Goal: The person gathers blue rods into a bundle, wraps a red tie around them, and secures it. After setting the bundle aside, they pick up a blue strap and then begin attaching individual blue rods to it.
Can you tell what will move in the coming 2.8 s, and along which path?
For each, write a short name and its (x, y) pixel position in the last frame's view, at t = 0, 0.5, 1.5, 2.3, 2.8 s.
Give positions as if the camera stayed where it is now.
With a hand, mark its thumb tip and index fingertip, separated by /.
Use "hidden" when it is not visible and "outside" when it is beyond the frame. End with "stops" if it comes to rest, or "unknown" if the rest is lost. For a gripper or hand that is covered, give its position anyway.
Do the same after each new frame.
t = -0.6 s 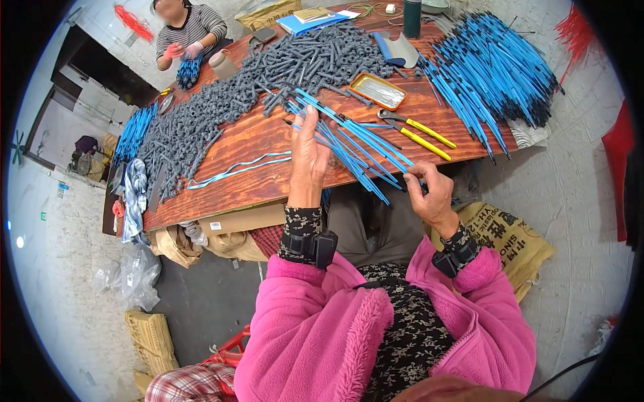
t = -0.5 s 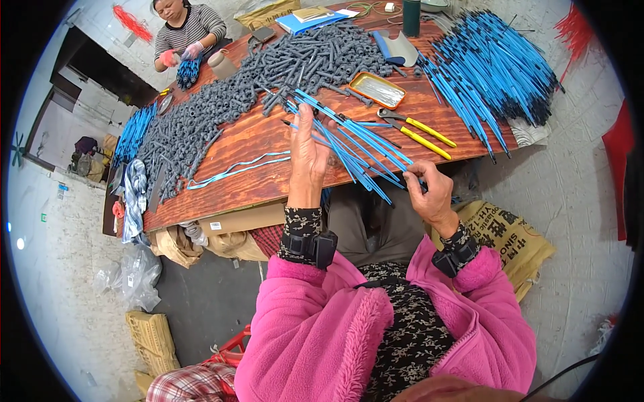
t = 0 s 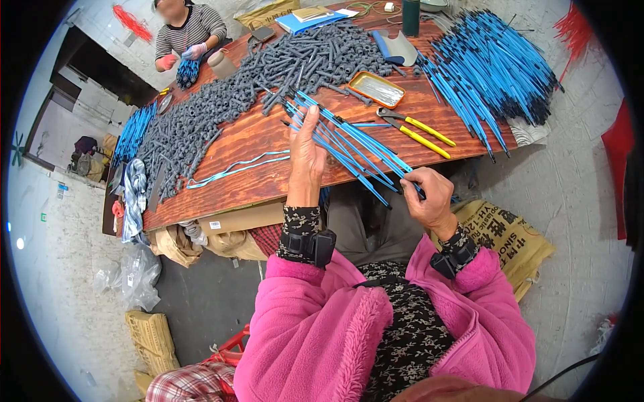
bundle of blue rods: (344, 142) (340, 151) (363, 130) (358, 136) (362, 139)
left hand: (314, 109)/(310, 108) (318, 111)/(319, 112) (337, 99)/(348, 97) (323, 97)/(334, 96) (327, 100)/(337, 97)
right hand: (407, 179)/(412, 175) (399, 185)/(400, 178) (439, 119)/(444, 116) (489, 111)/(495, 118) (468, 108)/(472, 109)

